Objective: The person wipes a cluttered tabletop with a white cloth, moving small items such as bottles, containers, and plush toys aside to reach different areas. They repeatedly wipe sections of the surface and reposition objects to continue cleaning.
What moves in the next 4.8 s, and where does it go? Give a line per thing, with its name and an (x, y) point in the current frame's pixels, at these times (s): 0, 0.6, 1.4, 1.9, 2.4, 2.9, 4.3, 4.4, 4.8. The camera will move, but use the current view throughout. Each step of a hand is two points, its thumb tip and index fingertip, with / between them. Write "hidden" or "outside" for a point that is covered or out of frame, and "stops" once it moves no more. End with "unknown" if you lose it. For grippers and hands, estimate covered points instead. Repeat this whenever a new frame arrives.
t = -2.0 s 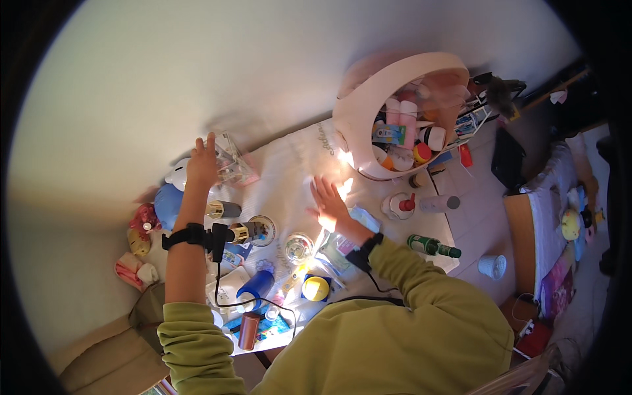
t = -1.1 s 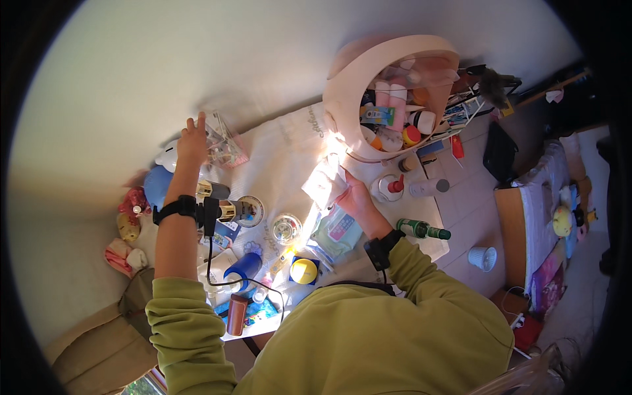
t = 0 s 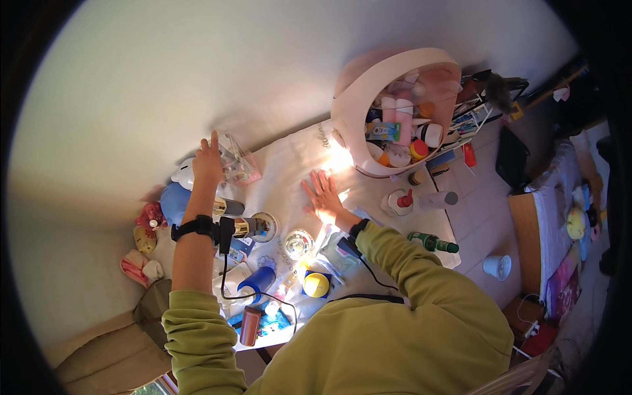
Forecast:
white wiping cloth: (322, 186) (300, 155) (311, 145) (324, 153) (340, 201) (350, 196) (344, 184) (351, 191) (320, 170)
right hand: (304, 209)/(304, 182) (288, 171)/(292, 147) (292, 158)/(303, 134) (314, 167)/(332, 148) (332, 218)/(343, 194) (339, 211)/(349, 190) (331, 194)/(345, 173) (336, 206)/(349, 184) (306, 186)/(313, 161)

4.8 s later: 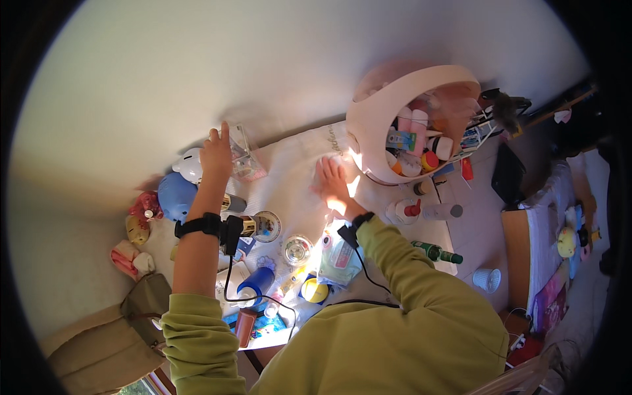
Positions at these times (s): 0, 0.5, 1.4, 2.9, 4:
white wiping cloth: (326, 172) (322, 132) (311, 172) (340, 261) (336, 179)
left hand: (222, 162)/(223, 121) (225, 157)/(223, 124) (230, 152)/(226, 122) (314, 261)/(316, 263) (309, 302)/(310, 292)
right hand: (310, 187)/(319, 162) (308, 134)/(319, 123) (311, 167)/(306, 162) (358, 245)/(350, 241) (335, 181)/(328, 171)

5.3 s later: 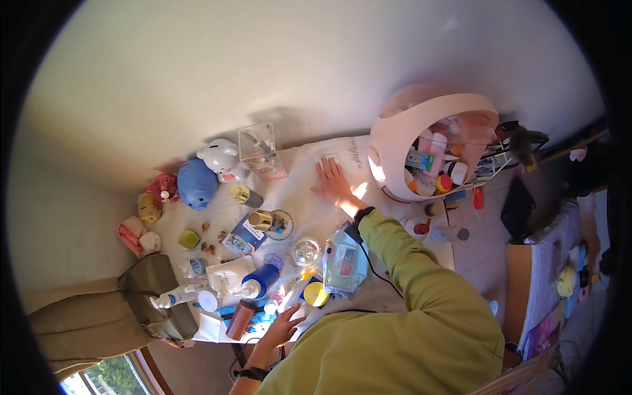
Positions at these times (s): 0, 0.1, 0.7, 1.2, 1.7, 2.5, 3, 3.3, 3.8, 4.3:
white wiping cloth: (329, 173) (323, 161) (307, 164) (341, 145) (348, 138) (326, 164) (337, 156) (325, 194) (317, 159) (355, 202)
right hand: (313, 188)/(319, 164) (308, 176)/(315, 151) (298, 180)/(299, 160) (323, 162)/(336, 141) (330, 151)/(340, 134) (314, 178)/(319, 157) (321, 169)/(330, 149) (316, 217)/(315, 194) (306, 173)/(311, 153) (343, 219)/(349, 202)

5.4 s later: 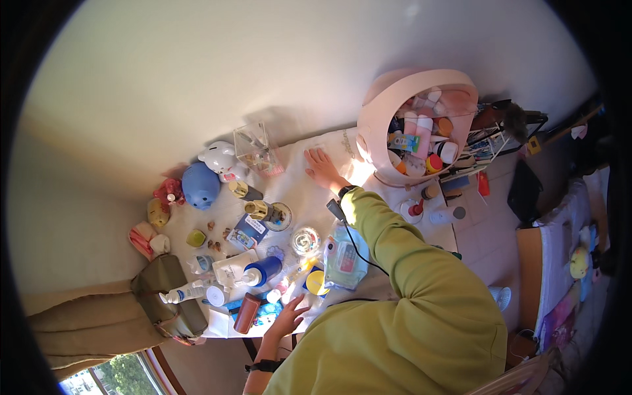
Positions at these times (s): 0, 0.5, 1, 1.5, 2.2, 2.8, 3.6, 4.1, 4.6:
white wiping cloth: (314, 158) (348, 214) (335, 179) (341, 172) (344, 187) (308, 203) (345, 218) (372, 209) (366, 220)
light blue wet wipes pack: (346, 258) (346, 258) (346, 258) (346, 258) (346, 258) (346, 258) (346, 258) (346, 258) (351, 272)
right hand: (307, 170)/(307, 152) (354, 224)/(344, 216) (340, 182)/(330, 175) (332, 181)/(332, 166) (334, 206)/(335, 188) (310, 211)/(302, 197) (339, 231)/(341, 213) (355, 221)/(365, 204) (359, 233)/(362, 220)

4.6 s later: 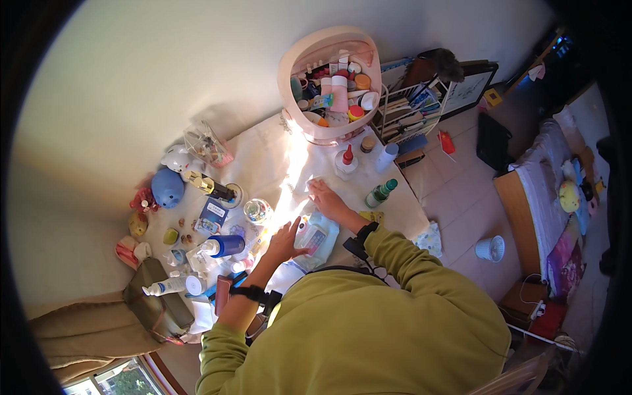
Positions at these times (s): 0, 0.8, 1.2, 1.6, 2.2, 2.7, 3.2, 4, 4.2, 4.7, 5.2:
white wiping cloth: (314, 186) (298, 220) (312, 205) (299, 228) (339, 213) (323, 232) (329, 212) (320, 222) (290, 196) (304, 223) (320, 213)
light blue wet wipes pack: (315, 240) (281, 265) (262, 291) (257, 298) (255, 299) (252, 300) (251, 298) (254, 298) (253, 300) (253, 306) (254, 298)
left hand: (307, 250)/(300, 218) (271, 269)/(265, 259) (250, 295)/(244, 284) (246, 301)/(239, 291) (241, 304)/(235, 293) (241, 304)/(235, 293) (237, 303)/(232, 288) (240, 303)/(234, 291) (240, 304)/(233, 294) (242, 312)/(236, 300) (243, 303)/(235, 293)
right hand: (310, 198)/(311, 186) (303, 231)/(293, 225) (318, 216)/(306, 206) (305, 231)/(294, 228) (342, 220)/(334, 211) (329, 240)/(321, 237) (329, 216)/(326, 212) (322, 228)/(318, 227) (294, 199)/(288, 197) (306, 226)/(305, 228) (323, 217)/(320, 216)

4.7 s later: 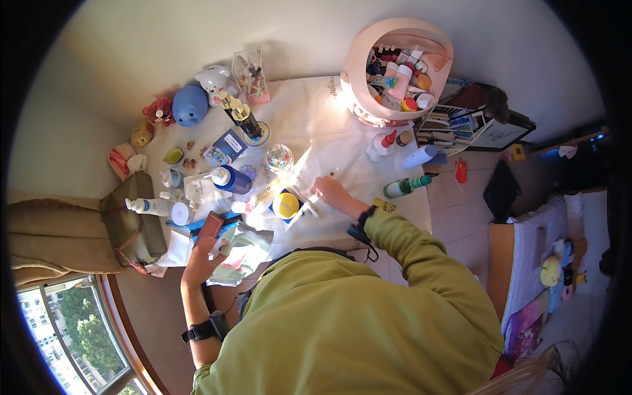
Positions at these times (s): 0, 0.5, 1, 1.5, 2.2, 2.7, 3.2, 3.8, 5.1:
white wiping cloth: (316, 189) (336, 184) (333, 200) (325, 187) (348, 183) (342, 189) (338, 180) (320, 179) (328, 197)
light blue wet wipes pack: (241, 254) (245, 246) stops
left hand: (226, 257)/(225, 242) (231, 248)/(226, 234) (229, 247)/(227, 231) (230, 248)/(226, 233) (232, 245)/(230, 229) stops
right hand: (317, 192)/(315, 194) (337, 189)/(334, 188) (332, 204)/(331, 203) (326, 195)/(324, 193) (347, 182)/(344, 177) (344, 194)/(342, 188) (340, 183)/(336, 180) (323, 182)/(319, 183) (330, 205)/(326, 202)

